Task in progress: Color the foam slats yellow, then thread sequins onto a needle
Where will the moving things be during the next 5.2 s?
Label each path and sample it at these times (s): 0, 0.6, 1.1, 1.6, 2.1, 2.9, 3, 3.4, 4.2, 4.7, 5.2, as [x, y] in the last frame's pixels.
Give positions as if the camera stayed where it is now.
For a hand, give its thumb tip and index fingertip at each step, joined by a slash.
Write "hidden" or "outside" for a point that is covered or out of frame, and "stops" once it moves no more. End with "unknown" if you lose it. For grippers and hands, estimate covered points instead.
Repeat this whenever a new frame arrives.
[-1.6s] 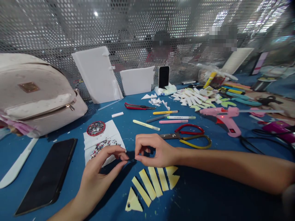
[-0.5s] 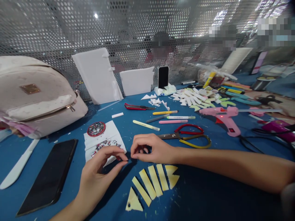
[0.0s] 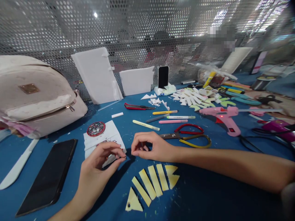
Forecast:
left hand: [122, 155]/[119, 147] [123, 156]/[119, 147] [122, 156]/[119, 148] [122, 157]/[121, 149] [125, 154]/[127, 158] [117, 143]/[117, 138] [117, 142]/[116, 137] [118, 166]/[123, 161] [130, 159]/[134, 162] [126, 156]/[130, 159] [123, 154]/[126, 151]
right hand: [133, 155]/[133, 155] [133, 155]/[133, 155] [132, 154]/[133, 154] [133, 156]/[133, 155] [132, 157]/[132, 156] [136, 151]/[125, 152] [135, 157]/[121, 159] [136, 141]/[125, 144] [137, 146]/[122, 140] [134, 160]/[127, 156] [132, 169]/[131, 163]

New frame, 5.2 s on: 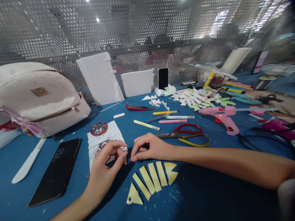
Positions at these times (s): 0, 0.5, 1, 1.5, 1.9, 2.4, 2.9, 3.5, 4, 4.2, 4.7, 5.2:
left hand: [125, 152]/[127, 149] [96, 144]/[95, 146] [97, 149]/[96, 152] [93, 148]/[92, 150] [96, 149]/[96, 153] [96, 150]/[96, 154] [97, 150]/[96, 154] [98, 149]/[94, 152] [93, 149]/[93, 153] [94, 150]/[94, 154] [95, 151]/[95, 154] [96, 147]/[95, 150]

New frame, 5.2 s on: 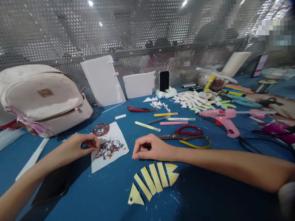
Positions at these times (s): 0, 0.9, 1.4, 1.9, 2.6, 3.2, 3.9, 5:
thin sewing needle: hidden [133, 162] [136, 166] [136, 167] [136, 169] stops
left hand: [98, 147]/[97, 150] [134, 164]/[130, 161] [130, 164]/[128, 157] [131, 163]/[129, 157] [131, 164]/[128, 157] [131, 165]/[128, 158] [131, 166]/[127, 160] [131, 168]/[128, 162]
right hand: [133, 162]/[135, 159] [134, 160]/[137, 160] [137, 167]/[143, 168] [138, 170]/[143, 170] [138, 173]/[143, 171] [138, 173]/[142, 173] [138, 175]/[140, 173] [137, 174]/[140, 172]

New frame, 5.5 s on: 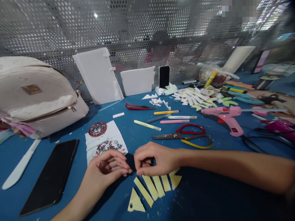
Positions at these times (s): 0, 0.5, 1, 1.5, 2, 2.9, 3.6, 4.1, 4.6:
thin sewing needle: [135, 173] [135, 173] [135, 174] [135, 174] [135, 174] [133, 171] [133, 168] stops
left hand: [130, 168]/[124, 161] [130, 167]/[125, 161] [130, 168]/[126, 159] [129, 169]/[126, 160] [131, 169]/[128, 163] [127, 169]/[129, 164] [127, 167]/[129, 162] [126, 166]/[127, 160] [128, 164]/[130, 158]
right hand: [137, 178]/[140, 175] [138, 178]/[141, 176] [138, 179]/[141, 177] [138, 180]/[141, 176] [137, 176]/[140, 174] [135, 172]/[138, 171] [135, 168]/[138, 169] [135, 170]/[137, 170] [133, 168]/[134, 170]

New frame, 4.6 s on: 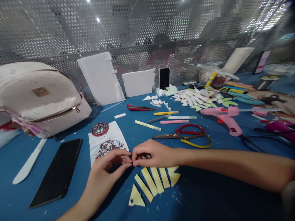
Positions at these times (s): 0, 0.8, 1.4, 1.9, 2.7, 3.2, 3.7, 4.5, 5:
thin sewing needle: [133, 164] hidden hidden hidden hidden [131, 154] [134, 160] stops
left hand: [129, 161]/[131, 156] [111, 145]/[118, 144] [118, 149]/[122, 148] [82, 128]/[78, 121] [125, 151]/[122, 146] [125, 156]/[125, 149] [126, 162]/[127, 154] stops
right hand: [134, 166]/[135, 167] [137, 133]/[129, 140] [134, 153]/[127, 142] [134, 145]/[134, 146] [132, 157]/[130, 152] [135, 154]/[136, 155] [138, 159]/[140, 160] stops

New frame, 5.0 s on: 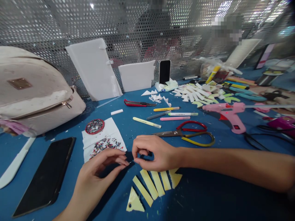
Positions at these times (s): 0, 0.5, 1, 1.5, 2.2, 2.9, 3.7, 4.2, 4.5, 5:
left hand: [123, 163]/[125, 155] [123, 163]/[124, 154] [124, 163]/[125, 156] [123, 164]/[127, 158] [129, 160]/[125, 149] [136, 176]/[137, 174] [137, 177]/[139, 185] [129, 165]/[130, 168] [127, 164]/[128, 166] [120, 155]/[120, 153]
right hand: [136, 160]/[138, 160] [136, 160]/[138, 160] [136, 159]/[138, 160] [136, 162]/[137, 163] [135, 164]/[136, 164] [137, 143]/[140, 143] [141, 126]/[144, 126] [134, 156]/[131, 159] [131, 173]/[130, 163] [131, 159]/[133, 156]

